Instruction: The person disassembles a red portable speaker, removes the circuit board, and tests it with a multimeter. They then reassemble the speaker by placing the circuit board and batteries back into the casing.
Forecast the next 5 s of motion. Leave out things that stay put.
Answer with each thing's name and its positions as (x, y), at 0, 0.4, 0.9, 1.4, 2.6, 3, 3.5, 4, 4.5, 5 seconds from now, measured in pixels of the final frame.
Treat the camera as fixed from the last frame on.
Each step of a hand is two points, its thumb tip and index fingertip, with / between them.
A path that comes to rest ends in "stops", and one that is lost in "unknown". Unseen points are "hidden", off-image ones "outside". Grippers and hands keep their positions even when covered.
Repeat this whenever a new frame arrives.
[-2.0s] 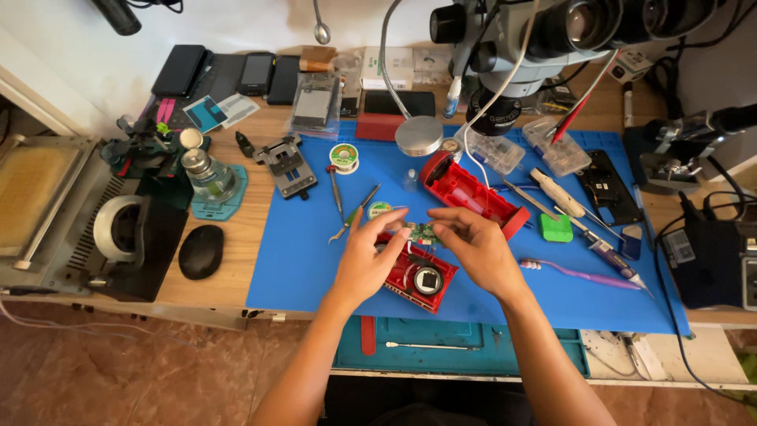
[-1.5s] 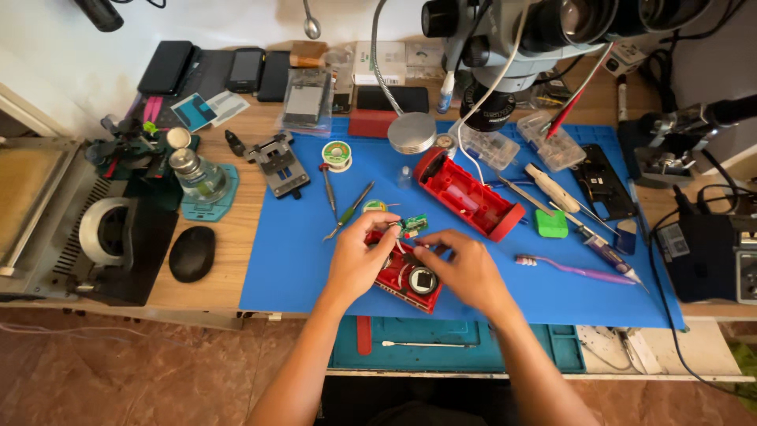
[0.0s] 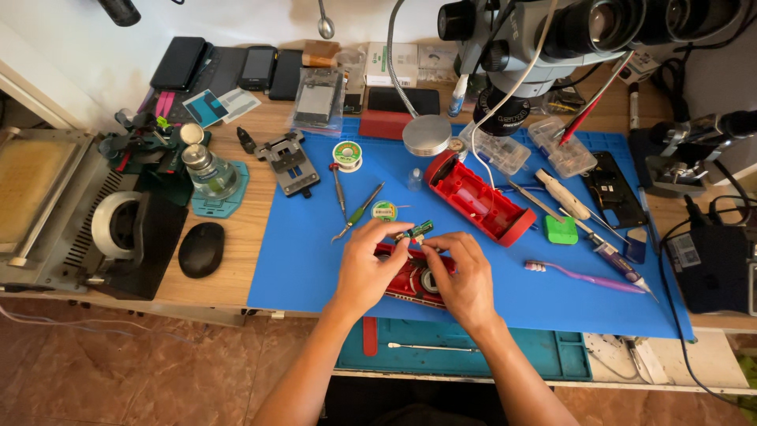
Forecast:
right hand: (423, 248)/(425, 244) (423, 247)/(424, 246) (422, 248)/(424, 246) (423, 249)/(427, 246) (421, 252)/(425, 253) (424, 251)/(426, 250) (423, 262)/(439, 238) (433, 261)/(433, 254) (428, 256)/(430, 254) (437, 258)/(443, 248)

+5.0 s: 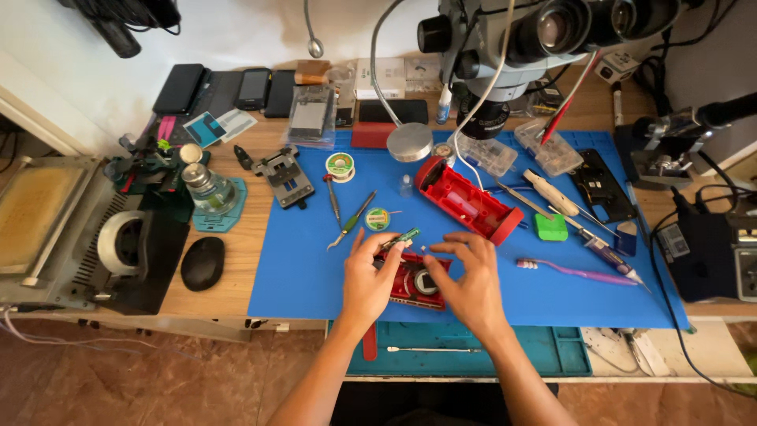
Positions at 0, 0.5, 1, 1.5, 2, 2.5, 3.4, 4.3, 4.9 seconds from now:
small green circuit board: (402, 238) (404, 240) (406, 245) (411, 247) (410, 247) (410, 248) (412, 251) (405, 241) (407, 245)
left hand: (399, 242)/(403, 235) (401, 243)/(407, 234) (401, 246)/(409, 237) (408, 250)/(414, 245) (406, 249)/(413, 244) (404, 251)/(410, 246) (392, 282)/(391, 242) (396, 261)/(390, 247) (400, 256)/(394, 249)
right hand: (426, 258)/(432, 249) (422, 259)/(420, 252) (418, 256)/(420, 255) (418, 255)/(421, 255) (417, 259)/(420, 255) (415, 255)/(419, 254) (428, 253)/(422, 248) stops

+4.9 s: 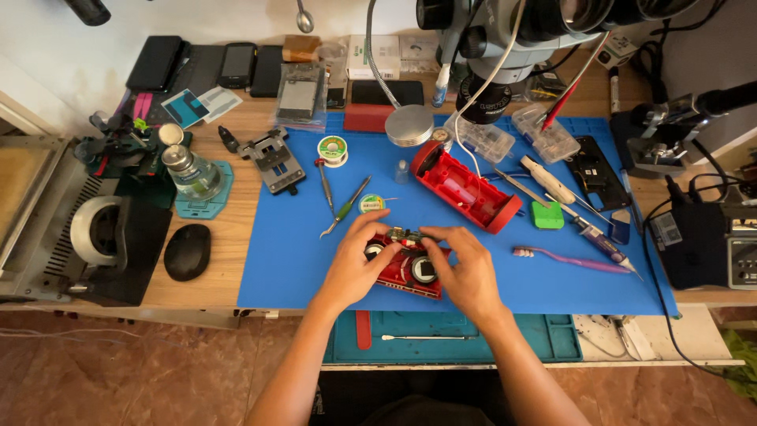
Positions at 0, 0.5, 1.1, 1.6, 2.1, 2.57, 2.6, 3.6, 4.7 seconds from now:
small green circuit board: (405, 234) (413, 227) (427, 230) (431, 226) (427, 228) (423, 228) stops
red speaker panel with two drivers: (401, 265) (410, 256) (423, 255) stops
left hand: (398, 246)/(391, 238) (410, 240)/(399, 231) (418, 245)/(413, 233) (417, 244)/(416, 238) (416, 247)/(414, 224) (416, 245)/(411, 222) (416, 245)/(411, 222) (415, 243)/(409, 221) (415, 243)/(405, 219)
right hand: (427, 241)/(422, 232) (432, 228)/(428, 218) (453, 230)/(446, 222) (456, 230)/(450, 220) (451, 233)/(444, 226) (447, 232)/(441, 225) stops

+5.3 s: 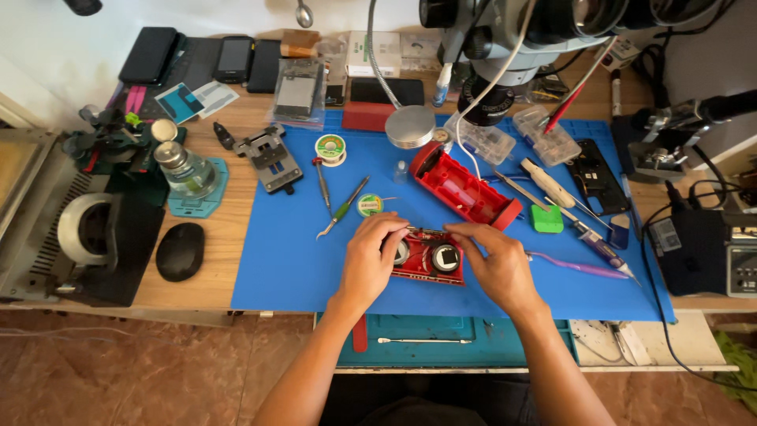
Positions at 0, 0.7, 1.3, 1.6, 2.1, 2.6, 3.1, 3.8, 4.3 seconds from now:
small green circuit board: (427, 232) (428, 234) (433, 233) (429, 234) (426, 250) (426, 258) (423, 273) (424, 247) (423, 252)
red speaker panel with two drivers: (421, 257) (421, 257) (428, 257) (425, 258) (421, 265) stops
left hand: (406, 231)/(410, 229) (408, 230)/(411, 231) (414, 229)/(415, 230) (412, 231)/(415, 228) (416, 251)/(413, 233) (410, 261)/(406, 243) (416, 278)/(410, 260) (415, 245)/(411, 242) (410, 245)/(411, 244)
right hand: (456, 236)/(446, 232) (448, 240)/(447, 233) (448, 234)/(451, 235) (445, 237)/(448, 235) (444, 253)/(439, 242) (442, 258)/(434, 243) (439, 276)/(434, 265) (436, 244)/(431, 240) (438, 247)/(434, 246)

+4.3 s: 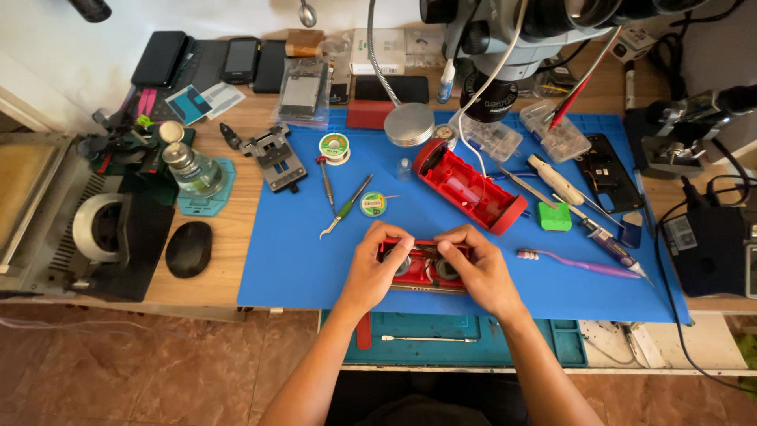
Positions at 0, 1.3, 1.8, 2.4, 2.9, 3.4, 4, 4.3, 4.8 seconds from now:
small green circuit board: (425, 248) (433, 241) (432, 255) (397, 235) (361, 210) (376, 208) (394, 207) (395, 209) (397, 214)
red speaker panel with two drivers: (423, 267) (425, 263) (426, 272) (409, 252) (379, 223) (397, 218) (412, 221) (412, 225) (414, 227)
red speaker casing with battery: hidden (472, 189) (470, 209) (468, 210) (457, 221) stops
left hand: (411, 242)/(412, 240) (415, 240)/(412, 228) (415, 263)/(423, 248) (388, 243)/(399, 235) (355, 229)/(369, 211) (378, 230)/(375, 207) (389, 232)/(395, 211) stops
right hand: (440, 244)/(436, 243) (483, 231)/(520, 189) (480, 252)/(518, 208) (471, 260)/(516, 215) (462, 273)/(490, 229) (463, 241)/(457, 228) (452, 218)/(444, 211) (435, 222)/(430, 215) (426, 225)/(425, 221)

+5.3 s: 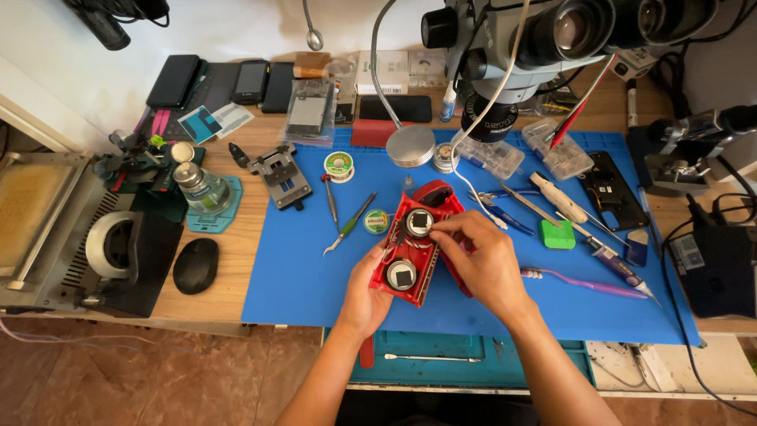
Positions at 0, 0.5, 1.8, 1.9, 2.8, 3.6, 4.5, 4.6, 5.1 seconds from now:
small green circuit board: (395, 237) (403, 238) (393, 242) (388, 241) (374, 242) (363, 240) (357, 236) (361, 235) (364, 237)
red speaker panel with two drivers: (409, 250) (416, 254) (405, 258) (404, 257) (400, 258) (394, 258) stops
left hand: (382, 250)/(402, 232) (400, 255)/(397, 232) (394, 257)/(391, 255) (385, 256)/(382, 253) (374, 251)/(370, 243) (374, 245)/(362, 220) (369, 244)/(368, 242) (374, 242)/(372, 239) (375, 240)/(376, 240)
right hand: (432, 234)/(432, 228) (438, 232)/(438, 228) (413, 256)/(415, 252) (413, 257)/(414, 251) (410, 241)/(412, 240) (398, 245)/(401, 242) stops

